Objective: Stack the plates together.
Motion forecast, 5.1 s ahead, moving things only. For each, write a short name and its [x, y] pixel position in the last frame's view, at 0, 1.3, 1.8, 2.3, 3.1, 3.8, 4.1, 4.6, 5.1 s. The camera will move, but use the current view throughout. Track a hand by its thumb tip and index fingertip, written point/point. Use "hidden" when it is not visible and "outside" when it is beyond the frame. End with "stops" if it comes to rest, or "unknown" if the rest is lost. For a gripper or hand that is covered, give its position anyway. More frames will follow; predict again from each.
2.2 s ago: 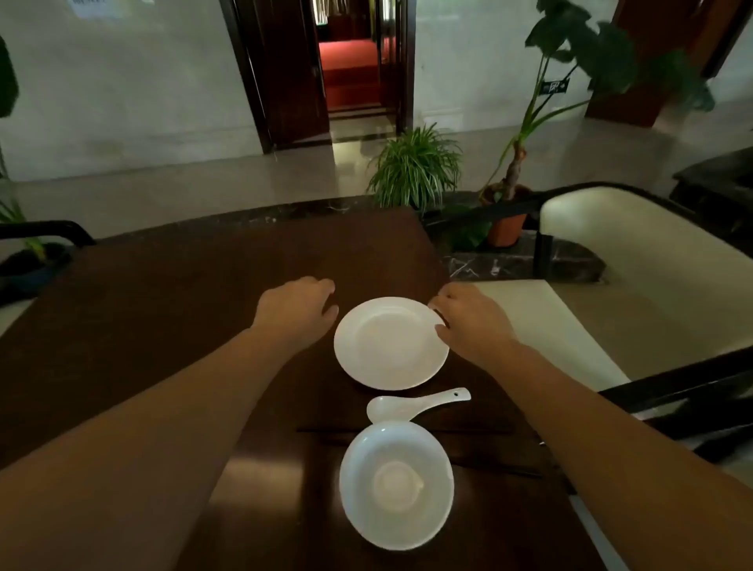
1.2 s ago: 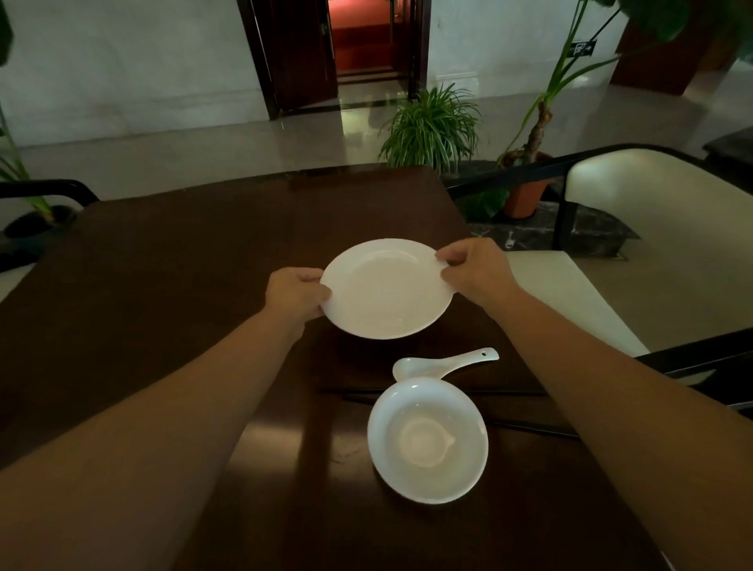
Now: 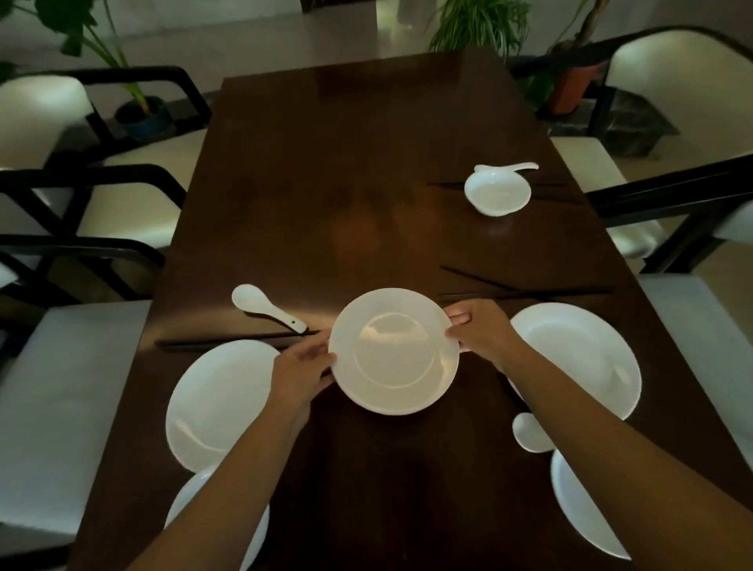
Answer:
white plate: [394, 351] [403, 377] [405, 377] [406, 382] [391, 381] hidden hidden hidden hidden
white plate: [574, 360] [562, 364] [569, 358] [452, 328] [393, 374] [369, 380] stops
white plate: [226, 404] [226, 404] [226, 404] [226, 404] [226, 404] [226, 404] [240, 402] [230, 368] [353, 378]
left hand: [337, 354]/[338, 331] [350, 380]/[346, 366] [350, 379]/[350, 365] [339, 360]/[344, 366] [338, 383]/[339, 367] [194, 420]/[173, 377] [185, 416]/[183, 395] [168, 390]/[175, 364] [296, 383]/[300, 357]
right hand: [448, 334]/[440, 315] [608, 367]/[605, 331] [622, 346]/[620, 330] [503, 322]/[502, 303] [437, 374]/[444, 348] [408, 376]/[414, 353] [407, 377]/[414, 352] [408, 377]/[413, 351] [417, 360]/[405, 358]

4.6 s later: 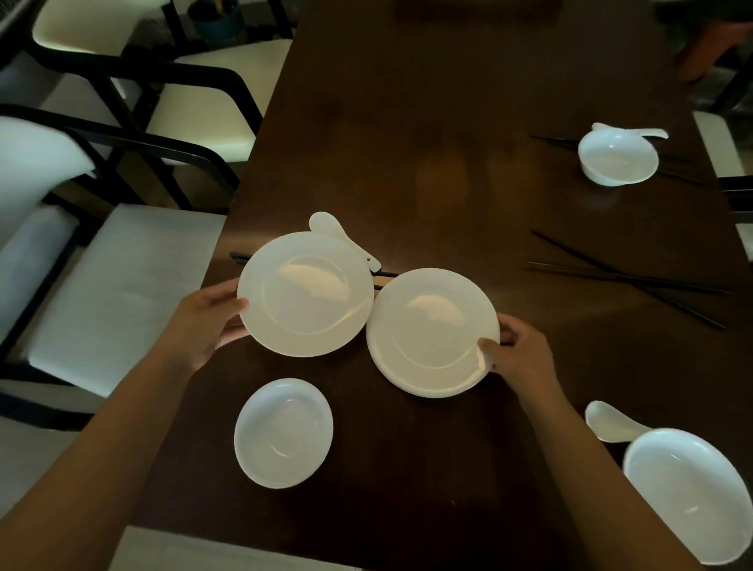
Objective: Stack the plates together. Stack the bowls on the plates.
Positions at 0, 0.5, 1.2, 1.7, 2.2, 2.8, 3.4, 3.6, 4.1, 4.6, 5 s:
white plate: [306, 293] [427, 328] [437, 333] [469, 386] stops
small white bowl: [284, 432] [284, 432] [284, 432] [284, 432] [284, 432] [284, 432] [319, 403] [392, 383] [482, 390] stops
small white bowl: [688, 494] [688, 494] [688, 494] [688, 494] [688, 494] [688, 494] [688, 494] [688, 494] [688, 494] [688, 494] [672, 485]
left hand: [245, 301]/[254, 278] [367, 321]/[374, 296] [373, 322]/[383, 309] [402, 373]/[404, 352] [401, 374]/[403, 356] [259, 433]/[256, 382] [296, 411]/[294, 364] [360, 387]/[362, 339] [449, 384]/[453, 342] [450, 384]/[454, 347] [448, 384]/[454, 352]
right hand: [478, 338]/[486, 314] [492, 323]/[480, 318] [489, 339]/[486, 317] [531, 389]/[522, 368] [532, 387]/[524, 377] [303, 447]/[292, 393] [347, 407]/[345, 377] [429, 390]/[425, 353] [517, 397]/[514, 363] [601, 432]/[606, 397] [717, 515]/[727, 460]

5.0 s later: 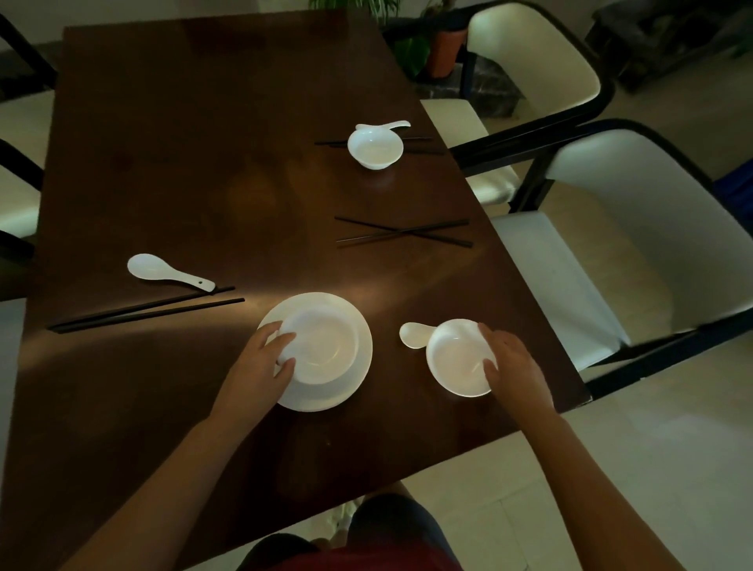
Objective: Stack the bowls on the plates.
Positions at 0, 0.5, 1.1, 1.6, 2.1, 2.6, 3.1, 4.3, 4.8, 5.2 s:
small white bowl: [462, 357] [457, 347] [325, 329] [320, 340] [315, 330] [318, 335] [323, 326] [325, 321] hidden hidden
small white bowl: [375, 147] [375, 147] [375, 147] [375, 147] [375, 147] [375, 147] [374, 142] [324, 306] [321, 319] [309, 329]
left hand: [293, 355]/[293, 329] [291, 357]/[289, 327] [277, 337]/[284, 338] [283, 348]/[280, 333] [282, 338]/[267, 318] [279, 332]/[271, 322] [285, 318]/[278, 308] [283, 313]/[283, 311] [286, 328]/[278, 318] [275, 341]/[267, 330]
right hand: [486, 362]/[484, 326] [487, 351]/[487, 320] [361, 327]/[351, 297] [355, 322]/[349, 306] [364, 293]/[363, 282] [383, 174]/[378, 152] [381, 170]/[375, 165] [362, 331]/[351, 322] [365, 306]/[359, 284] [347, 315]/[340, 305]

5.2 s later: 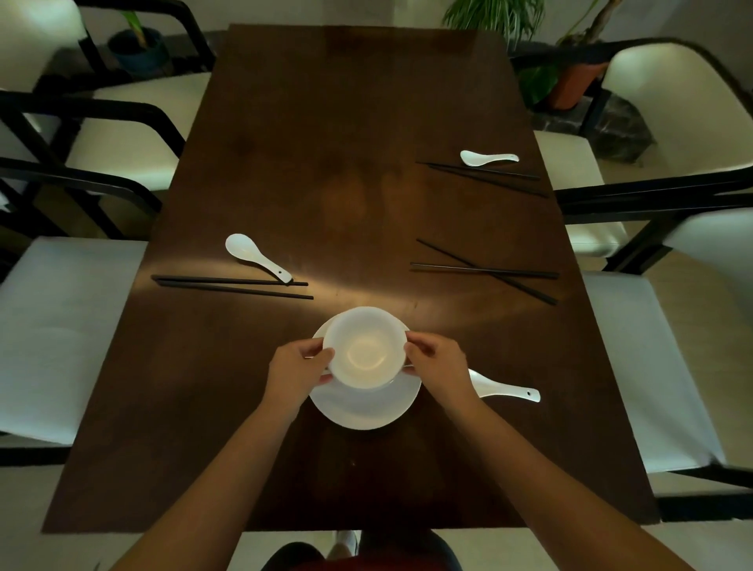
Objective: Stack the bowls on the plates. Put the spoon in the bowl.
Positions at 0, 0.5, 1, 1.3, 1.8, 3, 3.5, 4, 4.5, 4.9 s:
white ceramic spoon: [256, 257] [256, 257] [256, 257] [256, 257] [285, 215] [462, 293] [452, 289] [447, 220] [446, 185] [440, 193]
white ceramic spoon: [494, 387] [494, 387] hidden hidden hidden [481, 296] [455, 288] [447, 221] [445, 186] [440, 193]
white ceramic spoon: [487, 158] [487, 158] [487, 158] [487, 158] [487, 158] [487, 158] [487, 158] [487, 158] [483, 158] [485, 142]
left hand: [331, 349]/[326, 335] [316, 346]/[316, 337] [250, 266]/[252, 272] [260, 264]/[258, 270] [290, 224]/[289, 224] [460, 309]/[462, 299] [456, 300]/[455, 289] [447, 232]/[445, 227] [448, 193]/[444, 190] [444, 200]/[438, 197]
right hand: [405, 344]/[400, 331] [407, 340]/[404, 330] [304, 261]/[306, 254] [283, 269]/[285, 268] [301, 235]/[299, 235] [481, 301]/[483, 302] [454, 290]/[457, 292] [509, 194]/[506, 195] [491, 154]/[490, 143] [490, 138]/[490, 138]

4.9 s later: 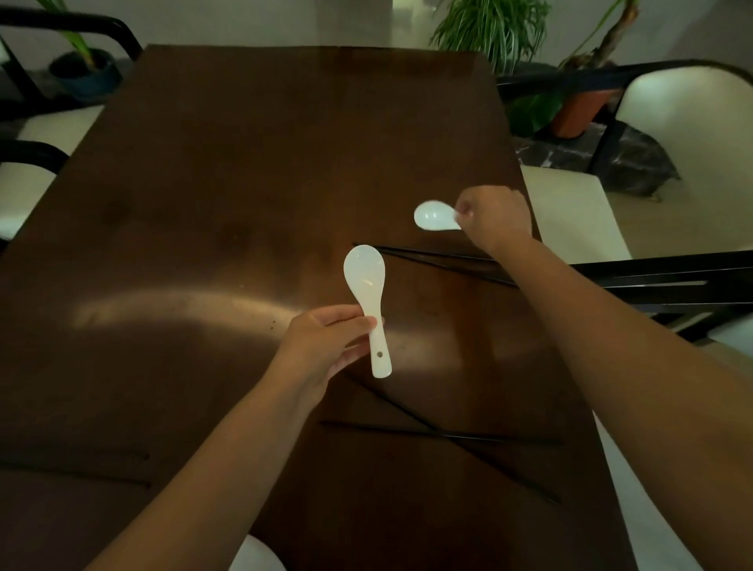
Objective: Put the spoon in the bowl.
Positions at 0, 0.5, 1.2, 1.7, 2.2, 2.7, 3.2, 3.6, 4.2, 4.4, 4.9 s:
white ceramic spoon: [369, 306] [370, 339] [315, 393] outside outside outside outside outside outside outside hidden
white ceramic spoon: [369, 306] [368, 348] [304, 407] outside outside outside outside outside outside outside hidden
white ceramic spoon: [449, 217] [398, 318] [335, 366] [233, 458] outside outside outside outside outside outside outside
left hand: [373, 322]/[368, 310] [376, 344]/[379, 326] [319, 380]/[334, 372] [166, 498]/[195, 468] outside outside outside outside outside outside outside
right hand: [457, 209]/[458, 207] [398, 299]/[397, 310] [348, 317]/[366, 290] [318, 389]/[305, 396] outside outside outside outside outside outside outside

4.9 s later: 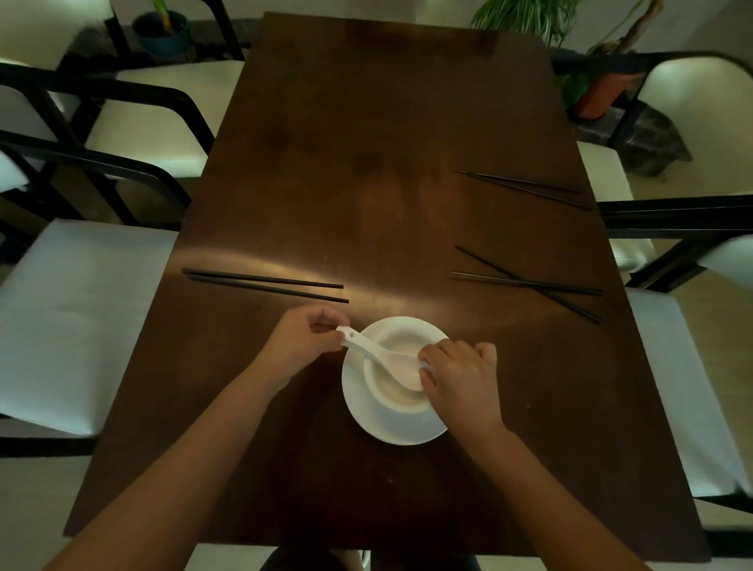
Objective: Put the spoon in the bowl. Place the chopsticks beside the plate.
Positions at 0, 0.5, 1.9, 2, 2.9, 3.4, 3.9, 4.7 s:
pair of black chopsticks: [265, 283] [265, 283] [415, 248] [441, 236] [477, 215] [532, 223] [499, 215] [456, 211]
pair of black chopsticks: [527, 284] [527, 284] [527, 284] [527, 284] [569, 234] [542, 222] [509, 210] [463, 208]
pair of black chopsticks: [524, 187] [524, 187] [524, 187] [524, 187] [524, 187] [524, 187] [524, 187] [518, 209]
left hand: [346, 337]/[350, 325] [286, 296]/[289, 281] [416, 254]/[415, 259] [443, 241]/[444, 247] [484, 215]/[489, 216] [532, 225]/[542, 225] [503, 214]/[510, 208] [460, 212]/[463, 209]
right hand: [426, 372]/[424, 365] [391, 312]/[392, 299] [485, 217]/[478, 207] [531, 199]/[538, 172] [568, 237]/[564, 234] [532, 218]/[532, 219] [500, 201]/[501, 206] [512, 206]/[514, 206]

